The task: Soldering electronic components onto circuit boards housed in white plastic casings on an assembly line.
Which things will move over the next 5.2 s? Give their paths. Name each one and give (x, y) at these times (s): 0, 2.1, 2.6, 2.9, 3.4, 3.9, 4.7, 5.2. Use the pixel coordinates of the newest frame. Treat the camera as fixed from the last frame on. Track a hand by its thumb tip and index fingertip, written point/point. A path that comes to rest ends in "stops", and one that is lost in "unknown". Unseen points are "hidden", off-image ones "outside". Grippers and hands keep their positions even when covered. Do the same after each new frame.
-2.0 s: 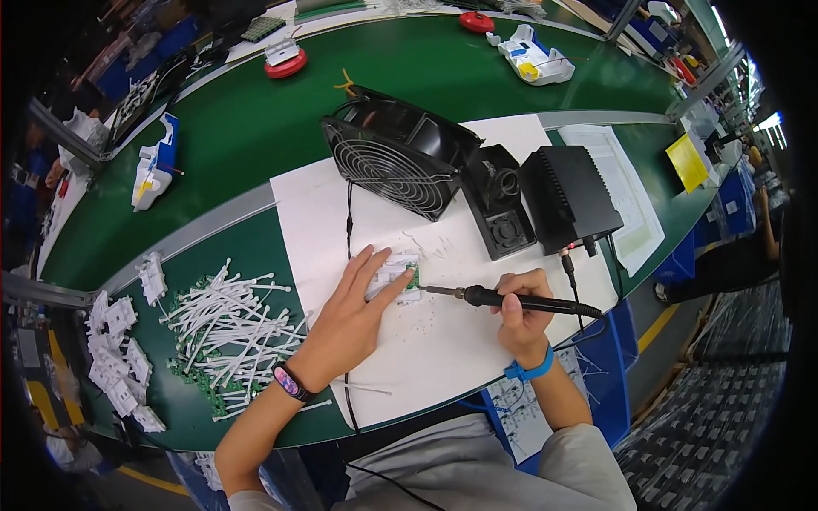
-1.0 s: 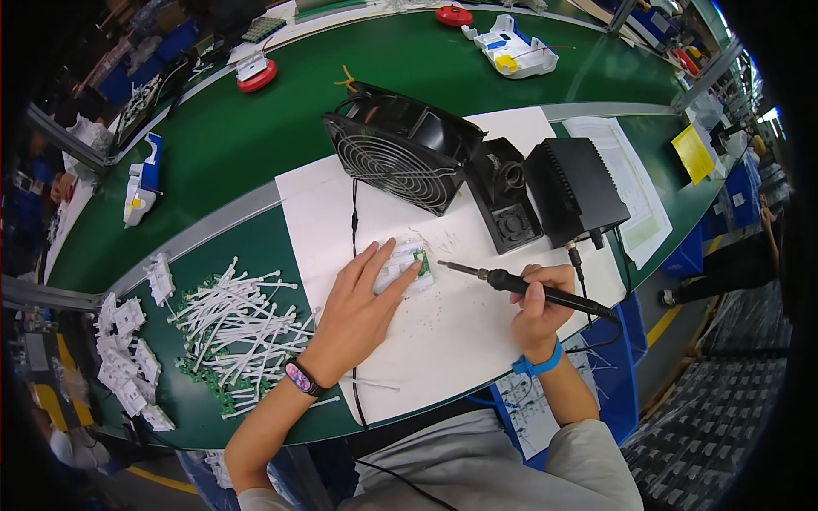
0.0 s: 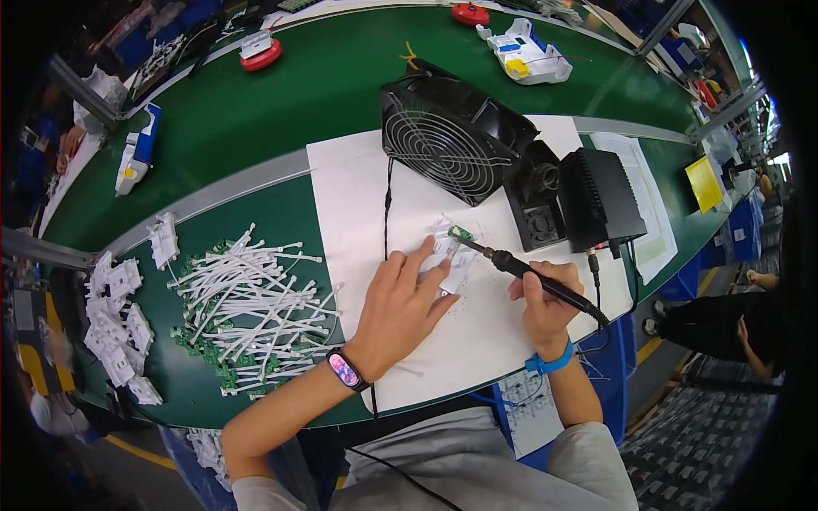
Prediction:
black soldering iron: (521, 270) (541, 278) (540, 278) (573, 279) (563, 183) stops
white plastic casing with wired circuit board: (449, 257) hidden (448, 258) (449, 256) (448, 254) (450, 255) (188, 213) (187, 219)
right hand: (519, 273)/(532, 268) (550, 270)/(555, 278) (547, 270)/(554, 278) (595, 278)/(591, 282) (561, 174)/(563, 177) (560, 190)/(571, 169) (451, 320)/(435, 309) (231, 280)/(228, 263)

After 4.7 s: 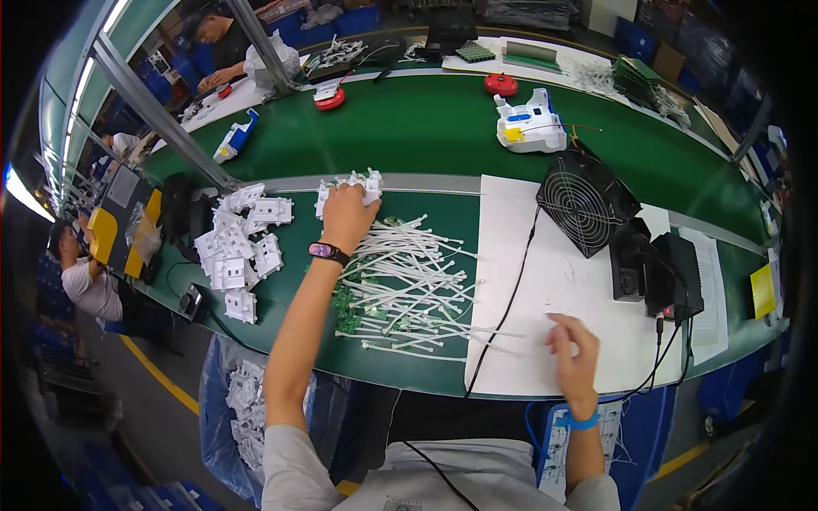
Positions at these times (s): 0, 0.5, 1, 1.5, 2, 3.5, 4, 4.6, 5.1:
white plastic casing: (267, 255) (268, 253) (268, 250) (286, 240) (282, 239) (423, 323) (454, 303) (489, 248) (544, 275)
small green circuit board with white cable: hidden hidden (397, 224) (456, 165) (473, 156) (426, 308) (482, 291) (504, 232) (557, 262)
left hand: (375, 203)/(360, 197) (286, 251)/(274, 228) (278, 266)/(257, 232) (303, 250)/(291, 233) (258, 226)/(266, 222) (428, 265)/(451, 333) (449, 270)/(471, 297) (496, 233)/(490, 238) (557, 271)/(550, 265)
right hand: (556, 330)/(547, 319) (401, 246)/(403, 232) (403, 231)/(403, 222) (451, 163)/(463, 159) (467, 161)/(476, 163) (442, 324)/(439, 310) (485, 302)/(487, 288) (520, 287)/(518, 276) (624, 269)/(633, 268)

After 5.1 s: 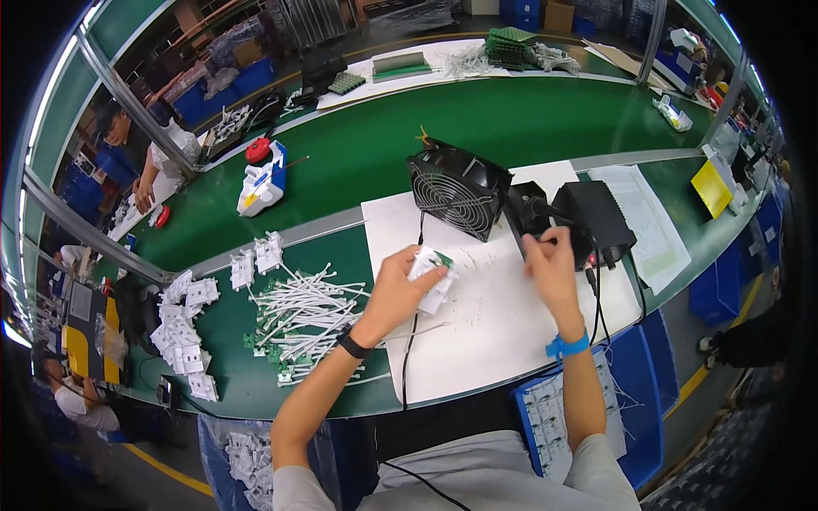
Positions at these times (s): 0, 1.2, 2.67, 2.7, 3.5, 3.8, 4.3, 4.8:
black soldering iron: (547, 211) (554, 215) (529, 279) (529, 279) (529, 281) (535, 286) (529, 291) (528, 290)
white plastic casing: (432, 277) (473, 276) hidden hidden (453, 285) stops
small green circuit board with white cable: (442, 261) (487, 274) hidden hidden (466, 281) stops
left hand: (444, 269)/(438, 265) (481, 276)/(476, 252) unknown
right hand: (524, 239)/(537, 233) (541, 209)/(543, 206) (522, 278)/(528, 273) (523, 278)/(528, 273) (521, 280)/(528, 276) (531, 280)/(536, 279) (522, 288)/(527, 287) (522, 287)/(528, 286)

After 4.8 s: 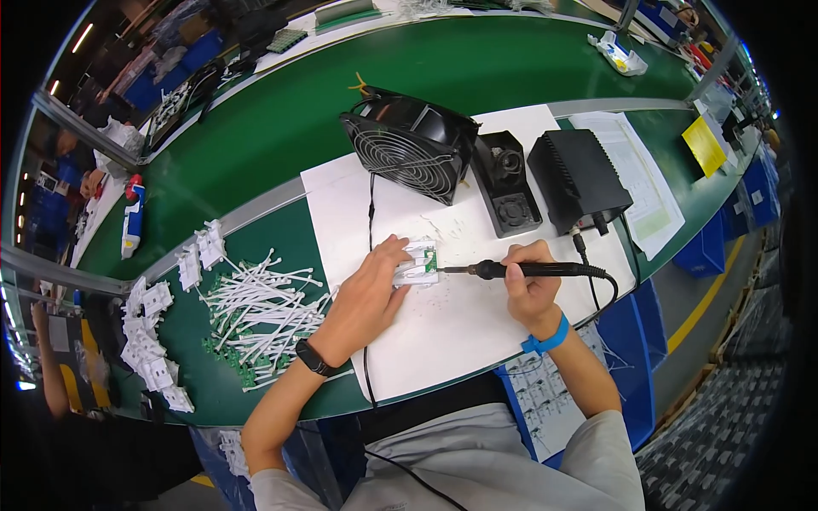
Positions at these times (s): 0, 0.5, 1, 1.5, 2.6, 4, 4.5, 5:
black soldering iron: (509, 270) (518, 255) (493, 259) (473, 255) (500, 254) (551, 236) (523, 167) (520, 172)
white plastic casing: (417, 262) (419, 251) (419, 249) (415, 249) (414, 251) (416, 249) (417, 246) (325, 229)
small green circuit board with white cable: (431, 259) (432, 234) (429, 225) (429, 224) (428, 224) (428, 226) (434, 224) (344, 195)
left hand: (405, 286)/(406, 258) (425, 278)/(419, 250) (426, 281)/(419, 254) (431, 277)/(419, 255) (429, 277)/(419, 256) (428, 279)/(419, 256) (436, 276)/(424, 251) (362, 252)/(339, 229)
right hand: (501, 263)/(508, 261) (512, 250)/(519, 245) (485, 247)/(501, 244) (466, 244)/(480, 243) (502, 238)/(512, 243) (565, 215)/(566, 222) (527, 154)/(531, 157) (521, 163)/(523, 153)

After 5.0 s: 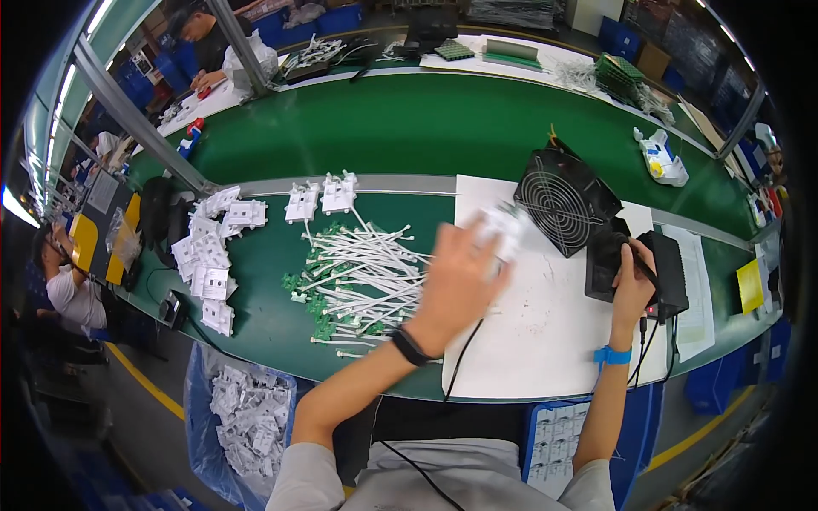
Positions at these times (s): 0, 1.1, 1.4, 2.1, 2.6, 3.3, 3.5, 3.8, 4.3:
white plastic casing: (501, 230) (376, 177) stops
white plastic casing: (211, 284) (211, 284) (211, 284) (211, 284) (212, 283) (218, 273) (233, 254) (297, 248) (382, 296)
small green circuit board with white cable: hidden hidden hidden hidden (321, 319) (328, 244) (393, 192) (470, 184) (408, 279)
left hand: (503, 262)/(494, 236) (387, 194)/(370, 183) (392, 195)/(372, 185) (285, 220)/(255, 206) (234, 290)/(184, 257) (236, 268)/(203, 242) (215, 250)/(233, 219) (248, 230)/(311, 203) (361, 232)/(399, 283)
right hand: (627, 246)/(630, 239) (630, 247)/(626, 249) (633, 243)/(629, 243) (516, 304)/(519, 305) (329, 325)/(327, 309) (328, 249)/(339, 246) (388, 203)/(400, 201) (454, 196)/(468, 193) (415, 280)/(421, 272)

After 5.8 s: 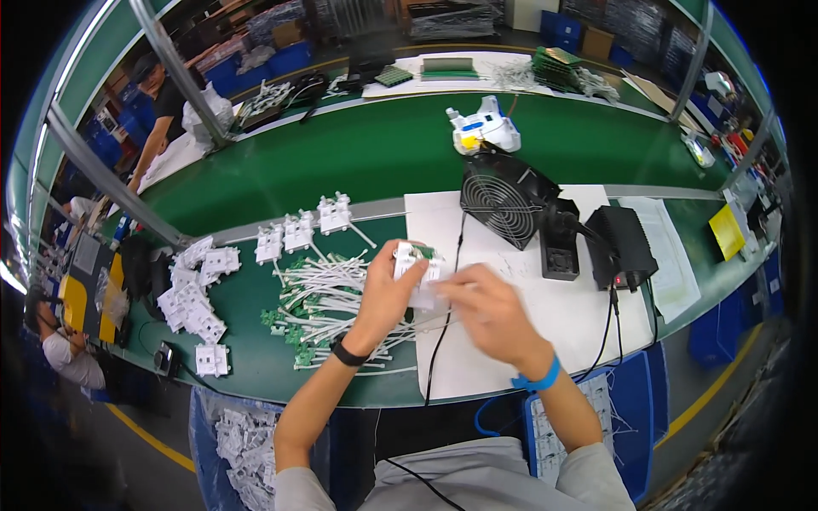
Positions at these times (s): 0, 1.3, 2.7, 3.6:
black soldering iron: (579, 227) (547, 272) (542, 276) (546, 283)
white plastic casing: (419, 272) (471, 268) (475, 276) (468, 276)
small green circuit board with white cable: (423, 252) (480, 258) (485, 271) (481, 273)
left hand: (424, 262)/(421, 250) (472, 281)/(474, 247) (468, 295)/(480, 265) (460, 293)/(479, 268)
right hand: (456, 295)/(447, 284) (538, 272)/(547, 268) (538, 275)/(545, 274) (542, 282)/(549, 283)

